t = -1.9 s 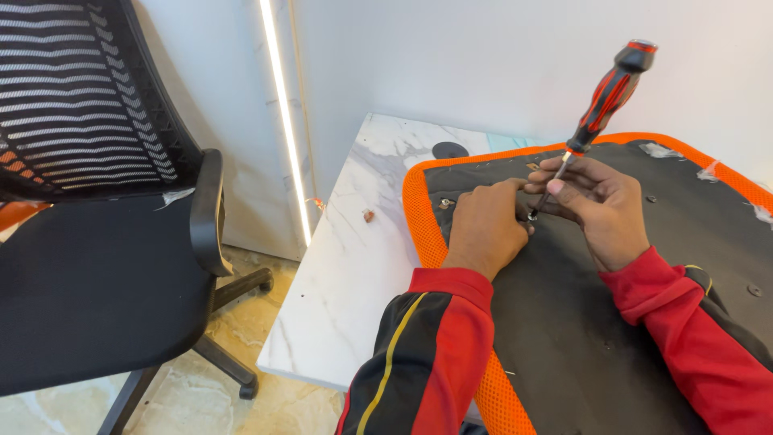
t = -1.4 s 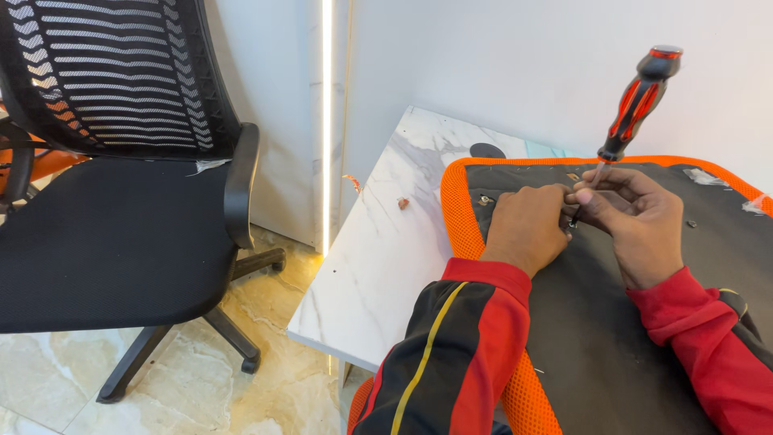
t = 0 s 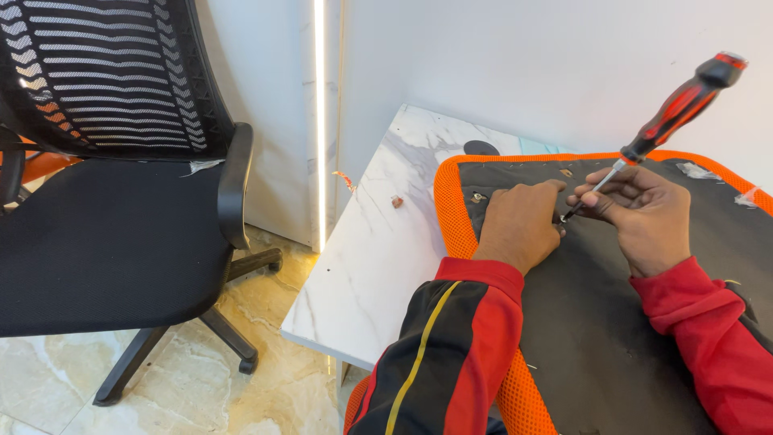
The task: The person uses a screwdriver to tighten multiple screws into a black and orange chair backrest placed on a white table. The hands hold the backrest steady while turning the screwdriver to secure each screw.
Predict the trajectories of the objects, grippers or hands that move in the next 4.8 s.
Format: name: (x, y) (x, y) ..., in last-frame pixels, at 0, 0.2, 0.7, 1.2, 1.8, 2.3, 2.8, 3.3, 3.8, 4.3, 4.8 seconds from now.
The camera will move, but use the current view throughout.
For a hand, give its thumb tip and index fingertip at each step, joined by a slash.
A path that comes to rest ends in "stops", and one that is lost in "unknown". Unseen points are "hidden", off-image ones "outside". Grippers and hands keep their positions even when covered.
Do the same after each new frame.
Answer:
red and black screwdriver: (653, 133) (647, 131) (641, 124) (660, 133) (635, 128) (633, 128) (640, 129) (652, 129) (664, 132) (661, 139) (694, 147)
left hand: (561, 231)/(564, 190) (563, 227)/(562, 198) (567, 227)/(566, 190) (571, 237)/(568, 176) (566, 223)/(569, 181) (572, 226)/(563, 194) (567, 230)/(565, 186) (566, 227)/(567, 171) (563, 216)/(566, 197) (565, 221)/(570, 193) (566, 226)/(576, 212)
right hand: (592, 195)/(594, 178) (593, 198)/(585, 180) (594, 191)/(589, 174) (600, 195)/(595, 175) (592, 193)/(589, 175) (589, 191)/(586, 176) (595, 190)/(591, 175) (595, 188)/(595, 174) (600, 187)/(602, 165) (599, 188)/(603, 170) (629, 182)/(634, 174)

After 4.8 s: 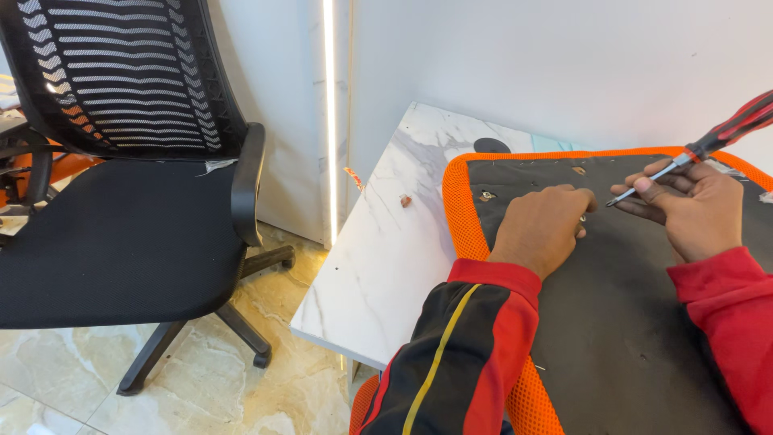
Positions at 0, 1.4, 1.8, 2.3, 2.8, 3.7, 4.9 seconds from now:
red and black screwdriver: (710, 143) (742, 184) (749, 162) (750, 168) (741, 162) (741, 160) (738, 153)
black and orange chair backrest: (646, 314) (627, 319) (595, 309) (580, 309) stops
dark screw with silver head: (582, 219) (600, 266) (528, 243) (596, 219) (624, 221) hidden hidden
left hand: (576, 224)/(586, 210) (597, 268)/(601, 266) (542, 252)/(534, 247) (607, 228)/(592, 222) (633, 228)/(632, 225) (599, 230)/(628, 209) (601, 232)/(626, 216)
right hand: (641, 179)/(647, 170) (699, 205)/(698, 203) (692, 192)/(690, 186) (688, 199)/(688, 192) (681, 203)/(686, 192) (678, 204)/(685, 197) (688, 204)/(682, 185)

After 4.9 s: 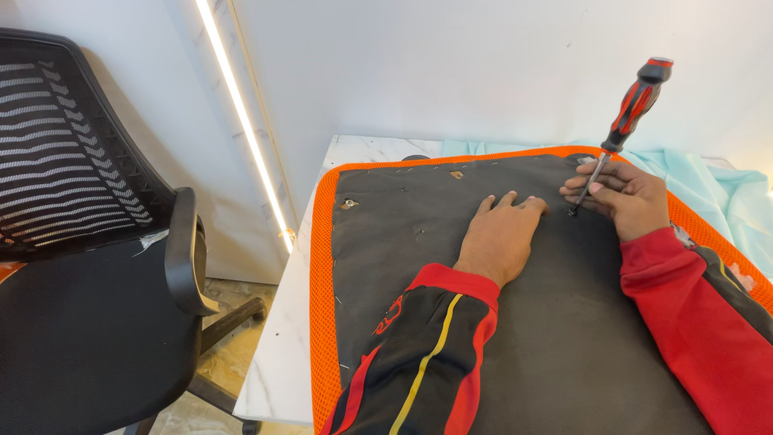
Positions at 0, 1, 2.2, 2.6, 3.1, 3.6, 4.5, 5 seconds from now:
red and black screwdriver: (620, 130) (631, 132) (635, 130) (639, 130) (631, 126) (666, 142) (638, 124) (623, 123)
right hand: (591, 185)/(582, 168) (592, 187)/(584, 164) (594, 183)/(588, 160) (599, 184)/(596, 157) (592, 178)/(584, 161) (596, 170)/(590, 165) (593, 173)/(591, 163) (586, 175)/(585, 161)

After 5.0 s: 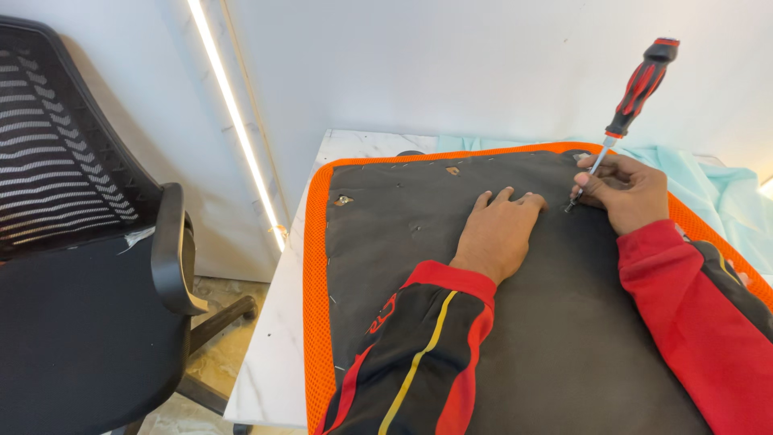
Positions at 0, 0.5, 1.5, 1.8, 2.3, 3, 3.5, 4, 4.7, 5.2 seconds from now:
red and black screwdriver: (621, 121) (629, 126) (623, 123) (625, 122) (603, 115) (513, 132) (536, 143) (544, 139) (567, 135) (523, 126)
black and orange chair backrest: (516, 306) (516, 306) (516, 306) (516, 306) (516, 306) (516, 306) (548, 322) (571, 327) (565, 322) (565, 322)
dark screw with silver head: hidden hidden (540, 218) (545, 216) (499, 217) (428, 219) (430, 217) (458, 204) (467, 211) (469, 218)
dark screw: (569, 207) (573, 208) (572, 210) (574, 212) (592, 222) (636, 246) stops
left hand: (517, 228)/(538, 206) (518, 230)/(540, 207) (526, 227)/(542, 198) (531, 224)/(544, 199) (477, 218)/(479, 215) (418, 218)/(428, 217) (429, 218)/(440, 214) (464, 213)/(469, 209) (461, 220)/(461, 174) (459, 227)/(464, 173)
right hand: (583, 173)/(582, 159) (585, 176)/(585, 163) (580, 182)/(582, 169) (595, 185)/(588, 167) (548, 174)/(546, 163) (477, 194)/(471, 182) (498, 198)/(493, 187) (503, 196)/(500, 186) (508, 183)/(508, 172) (484, 190)/(483, 178)

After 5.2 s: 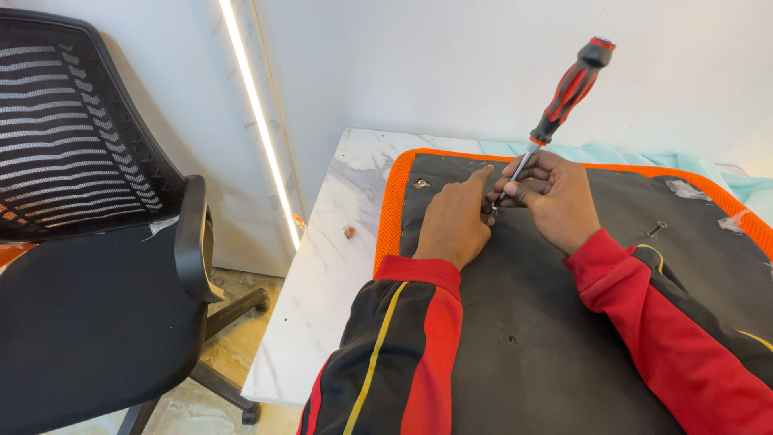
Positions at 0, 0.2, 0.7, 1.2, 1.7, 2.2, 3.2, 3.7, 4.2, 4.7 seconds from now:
red and black screwdriver: (548, 123) (535, 119) (512, 117) (520, 121) (533, 121) (533, 119) (519, 121) (538, 124) (531, 121) (540, 124)
left hand: (482, 218)/(489, 167) (483, 218)/(490, 167) (497, 220)/(486, 148) (489, 217)/(488, 151) (502, 220)/(481, 146) (485, 218)/(477, 145) (493, 223)/(487, 160) (493, 223)/(491, 164) stops

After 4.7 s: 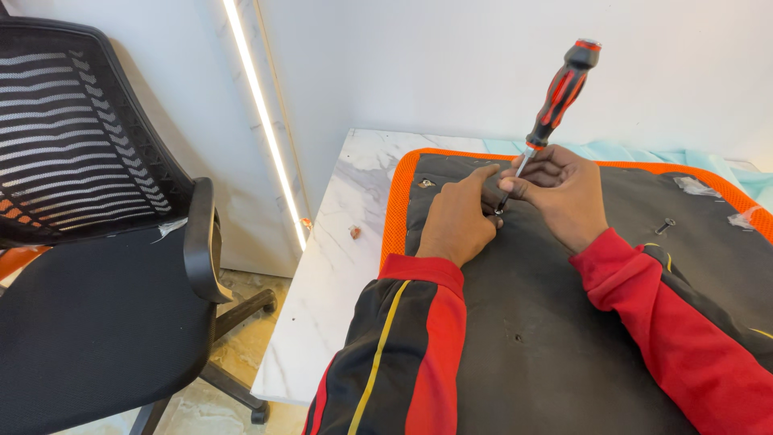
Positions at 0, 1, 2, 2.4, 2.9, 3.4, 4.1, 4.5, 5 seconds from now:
red and black screwdriver: (546, 123) (523, 123) (565, 134) (561, 129) (562, 135) (546, 127) (552, 130) (533, 128) (542, 129)
left hand: (500, 221)/(496, 166) (499, 223)/(499, 167) (505, 218)/(495, 165) (496, 216)/(502, 175) (498, 220)/(489, 173) (500, 219)/(496, 184) (507, 225)/(483, 161) (501, 225)/(480, 153) (500, 223)/(482, 160)
right hand: (509, 178)/(518, 159) (505, 182)/(515, 164) (524, 179)/(519, 170) (528, 178)/(522, 169) (528, 180)/(523, 174) (509, 181)/(522, 175) (515, 180)/(521, 164) (509, 190)/(502, 174) (505, 182)/(514, 170)

